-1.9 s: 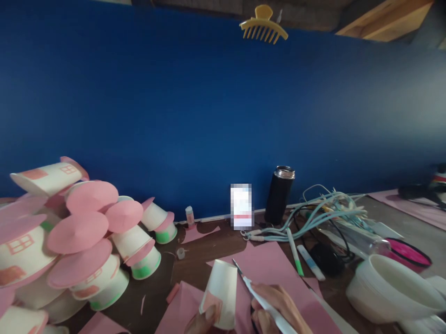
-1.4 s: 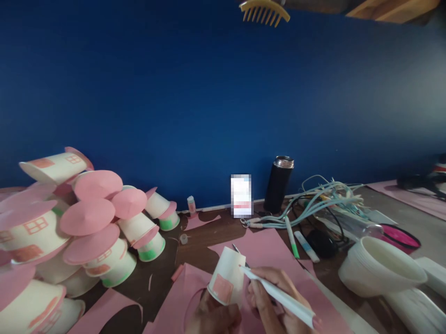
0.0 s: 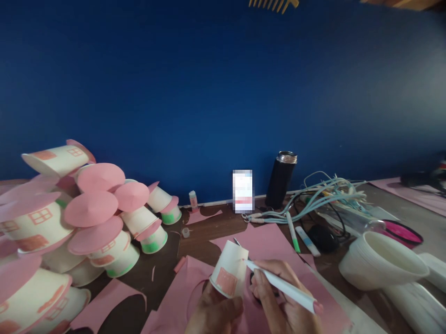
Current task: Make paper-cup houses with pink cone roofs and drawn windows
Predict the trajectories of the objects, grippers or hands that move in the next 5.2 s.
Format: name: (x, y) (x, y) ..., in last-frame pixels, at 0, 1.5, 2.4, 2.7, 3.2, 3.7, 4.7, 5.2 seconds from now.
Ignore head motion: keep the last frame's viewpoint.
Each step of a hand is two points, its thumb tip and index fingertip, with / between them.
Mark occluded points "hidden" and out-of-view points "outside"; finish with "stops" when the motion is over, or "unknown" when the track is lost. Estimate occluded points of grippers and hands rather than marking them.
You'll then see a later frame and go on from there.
left hand: (246, 299)/(237, 267) (246, 297)/(239, 282) (245, 297)/(240, 277) (244, 298)/(241, 271) (242, 296)/(239, 274) (241, 295)/(240, 262) (236, 293)/(234, 279) (237, 294)/(235, 276)
right hand: (258, 276)/(253, 269) (262, 271)/(258, 262) (262, 272)/(258, 265) (261, 273)/(256, 266) (258, 276)/(252, 268) (255, 278)/(250, 270) (263, 270)/(259, 264) (263, 270)/(259, 262)

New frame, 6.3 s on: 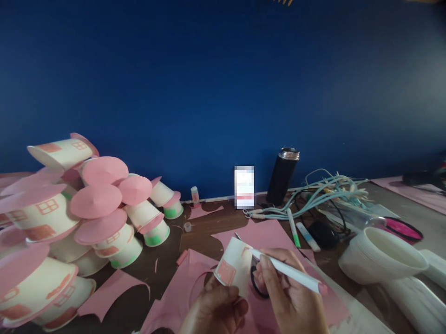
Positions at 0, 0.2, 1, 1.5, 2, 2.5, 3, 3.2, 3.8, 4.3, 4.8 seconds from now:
white marker with pink end: (287, 270) (287, 270) (288, 270) (287, 270) (285, 272) (283, 274) (280, 277) (280, 277) (291, 279) (283, 284) (281, 284)
left hand: (238, 287)/(236, 269) (236, 287)/(233, 275) (233, 287)/(231, 278) (231, 287)/(232, 276) (231, 285)/(234, 272) (230, 283)/(229, 275) (230, 282)/(233, 270) (230, 281)/(233, 269) (229, 284)/(233, 270) (231, 287)/(232, 277) (232, 289)/(235, 276)
right hand: (263, 262)/(259, 256) (264, 262)/(260, 256) (264, 264)/(260, 258) (264, 263)/(260, 257) (263, 265)/(259, 261) (260, 268)/(256, 264) (258, 269)/(253, 265) (258, 269)/(254, 265) (267, 270)/(262, 262) (257, 276)/(253, 265) (256, 274)/(251, 265)

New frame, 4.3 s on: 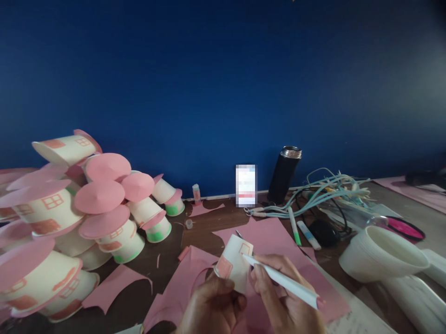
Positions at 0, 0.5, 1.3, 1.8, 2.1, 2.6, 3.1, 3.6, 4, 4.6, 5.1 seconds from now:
white marker with pink end: (284, 280) (282, 280) (283, 277) (283, 276) (288, 273) (285, 274) (285, 273) (285, 272) (286, 272) (285, 272) (290, 272)
right hand: (258, 271)/(254, 261) (257, 270)/(252, 261) (258, 269)/(254, 260) (259, 268)/(254, 262) (263, 266)/(259, 257) (262, 267)/(257, 258) (262, 265)/(257, 258) (263, 265)/(257, 258) (262, 264)/(257, 257) (262, 263)/(257, 258) (266, 263)/(262, 255)

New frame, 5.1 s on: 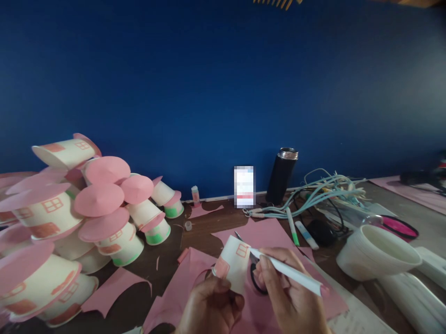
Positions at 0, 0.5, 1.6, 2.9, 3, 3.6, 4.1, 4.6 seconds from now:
white marker with pink end: (288, 271) (286, 269) (283, 272) (273, 263) (268, 266) (261, 270) (262, 268) (266, 267)
left hand: (230, 282)/(228, 274) (230, 286)/(228, 278) (230, 283)/(229, 274) (229, 282)/(234, 257) (229, 282)/(235, 255) (237, 283)/(238, 247) (244, 283)/(241, 248) (217, 254)/(240, 254)
right hand: (264, 263)/(260, 255) (263, 263)/(259, 256) (261, 265)/(255, 261) (255, 252)/(255, 240) (250, 256)/(251, 243) (244, 263)/(247, 246) (244, 259)/(247, 246) (248, 259)/(246, 246)

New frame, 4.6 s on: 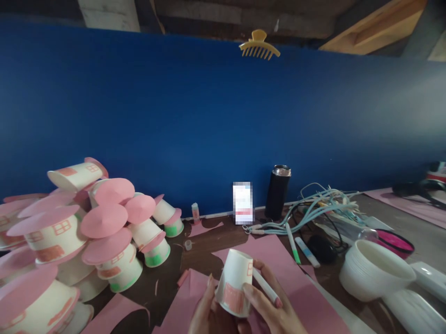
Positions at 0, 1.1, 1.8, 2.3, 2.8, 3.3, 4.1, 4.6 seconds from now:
white marker with pink end: (266, 288) (288, 302) (284, 299) (283, 296) (282, 296) (281, 300) (278, 305) (286, 305)
left hand: (218, 274)/(241, 274) (224, 282)/(228, 281) (229, 285)/(231, 282) (230, 285)/(233, 285) (230, 285)/(234, 282) (229, 284)/(233, 283) (229, 284)/(234, 287) (228, 283)/(232, 282)
right hand: (248, 279)/(246, 265) (260, 287)/(255, 272) (259, 286)/(254, 276) (259, 284)/(254, 276) (259, 285)/(252, 276) (257, 289)/(252, 280) (255, 293)/(249, 285) (259, 289)/(255, 279)

